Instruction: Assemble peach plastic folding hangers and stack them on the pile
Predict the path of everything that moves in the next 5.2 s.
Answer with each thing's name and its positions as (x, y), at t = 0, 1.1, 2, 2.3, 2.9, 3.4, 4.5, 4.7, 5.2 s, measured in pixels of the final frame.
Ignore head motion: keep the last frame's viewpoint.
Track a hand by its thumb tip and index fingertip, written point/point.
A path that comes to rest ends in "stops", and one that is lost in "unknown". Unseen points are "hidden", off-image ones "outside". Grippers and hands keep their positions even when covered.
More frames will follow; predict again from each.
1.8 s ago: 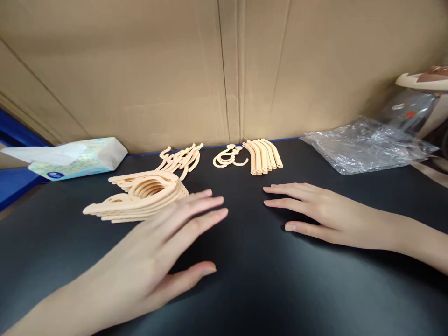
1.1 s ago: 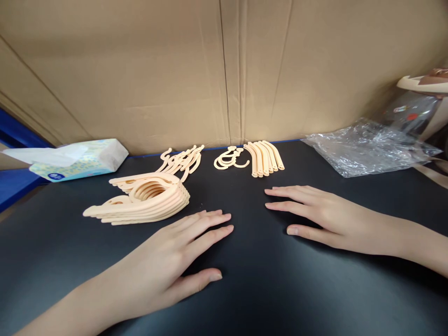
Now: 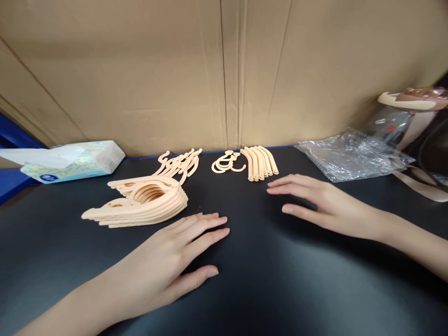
peach curved hanger arm: (265, 160) (274, 158) (275, 149) (251, 196) (248, 211) (246, 208) stops
peach curved hanger arm: (271, 159) (279, 157) (276, 145) (251, 190) (246, 205) (245, 202) stops
left hand: (212, 266)/(231, 233) (211, 268)/(230, 235) (211, 268)/(229, 236) (216, 264)/(230, 237) (219, 253)/(231, 227) (221, 253)/(230, 216) (221, 258)/(228, 215) (221, 257)/(228, 216) (217, 258)/(234, 223)
right hand: (284, 211)/(266, 195) (273, 158)/(277, 156) (286, 157)/(289, 153) (266, 197)/(274, 202) (260, 210)/(267, 220) (254, 207)/(267, 215) (251, 209)/(269, 210) stops

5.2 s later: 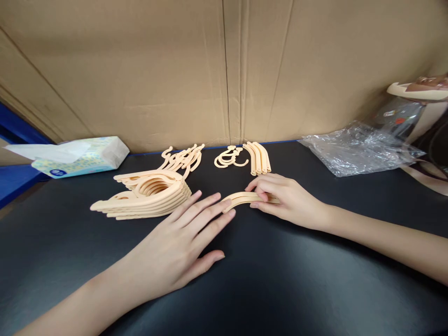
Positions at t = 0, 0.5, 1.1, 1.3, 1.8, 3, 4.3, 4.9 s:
peach S-shaped hanger clip: (195, 154) (195, 154) (195, 154) (195, 154) (195, 154) (193, 155) (231, 259) (238, 250)
left hand: (221, 248)/(236, 215) (222, 261)/(242, 239) (222, 263)/(240, 244) (220, 264)/(239, 245) (218, 268)/(238, 246) (218, 266)/(238, 245) (222, 259)/(214, 270) (213, 256)/(206, 263)
right hand: (253, 203)/(272, 204) (252, 201)/(269, 204) (234, 164)/(235, 166) (213, 155)/(208, 153) (192, 154)/(190, 155) (191, 143)/(191, 145) (245, 249)/(236, 240) (245, 253)/(238, 231)

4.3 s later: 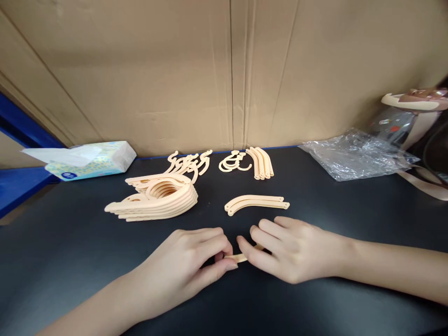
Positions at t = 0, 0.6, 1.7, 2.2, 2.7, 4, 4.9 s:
peach S-shaped hanger clip: (240, 258) (246, 250) (242, 236) (242, 236) (243, 236) stops
peach S-shaped hanger clip: (195, 165) (195, 165) (195, 165) (195, 165) (195, 165) (195, 162) (207, 143)
left hand: (232, 258)/(224, 268) (223, 255)/(216, 262) unknown
right hand: (253, 248)/(244, 240) (254, 252)/(246, 232) (251, 238)/(242, 225) (251, 239)/(242, 223) (249, 242)/(239, 218) (196, 154)/(197, 153) (227, 135)/(229, 139)

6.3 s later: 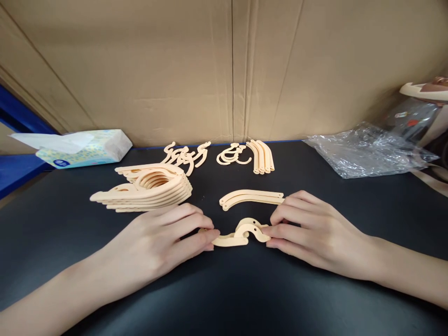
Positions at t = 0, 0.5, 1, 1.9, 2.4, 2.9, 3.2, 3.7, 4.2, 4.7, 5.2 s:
right hand: (271, 238)/(268, 238) (269, 235)/(263, 231) (269, 231)/(261, 226) (267, 236)/(262, 231) (267, 236)/(260, 230) (268, 238)/(262, 229) (268, 236)/(262, 223) (255, 181)/(253, 181) (225, 156)/(230, 159) (220, 153)/(227, 157) (226, 146)/(231, 153)

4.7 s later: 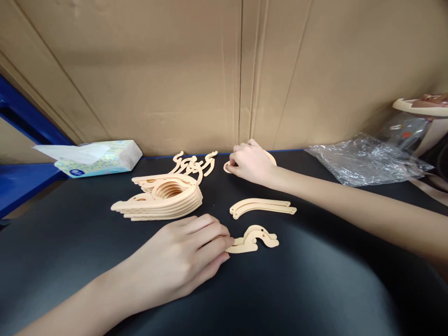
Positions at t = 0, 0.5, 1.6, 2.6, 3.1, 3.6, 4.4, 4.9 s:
peach S-shaped hanger clip: (248, 234) (248, 234) (248, 234) (248, 234) hidden hidden (283, 235) (303, 229)
peach S-shaped hanger clip: (250, 244) (250, 244) (250, 244) (250, 244) (250, 244) (250, 244) (291, 242) (311, 238)
peach hanger hook: (232, 164) (233, 159) (271, 235) (281, 227) (276, 215) (277, 206) (304, 166) (297, 179)
left hand: (227, 252)/(236, 247) (226, 253)/(235, 248) (243, 225)/(253, 215) (257, 250)/(265, 252) (253, 239)/(258, 240) (252, 232)/(256, 234) (303, 284)/(290, 244) (332, 286)/(310, 238)
right hand: (229, 163)/(235, 166) (235, 156)/(240, 162) (294, 246)/(299, 249) (296, 233)/(279, 230) (292, 256)/(263, 231) (299, 236)/(270, 213) (310, 181)/(299, 169) (303, 189)/(287, 184)

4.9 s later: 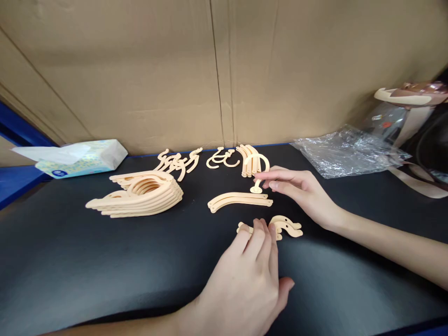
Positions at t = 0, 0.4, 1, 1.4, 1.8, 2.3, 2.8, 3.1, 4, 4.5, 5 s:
peach curved hanger arm: (241, 200) (241, 200) (241, 201) (245, 206) (244, 201) (252, 226) (251, 243) (246, 244) (211, 249) (200, 255) (205, 239)
peach hanger hook: (262, 173) (258, 181) (257, 181) (256, 182) (261, 178) (262, 179) (261, 181) stops
left hand: (291, 273)/(277, 229) (236, 233)/(238, 224) (215, 211)/(212, 210) (217, 210)/(212, 212) (209, 205)/(208, 208) (218, 211)/(217, 213) (218, 211)/(216, 211) (218, 210)/(216, 211) (212, 199)/(214, 205) (216, 210)/(221, 212) (215, 232)/(232, 212)
right hand: (268, 183)/(254, 179) (263, 186)/(251, 184) (262, 185)/(253, 190) (260, 187)/(252, 192) (266, 180)/(258, 185) (266, 181)/(258, 188) (265, 184)/(257, 190) (264, 184)/(257, 191) (263, 184)/(256, 194) (263, 185)/(256, 193) (260, 189)/(255, 192)

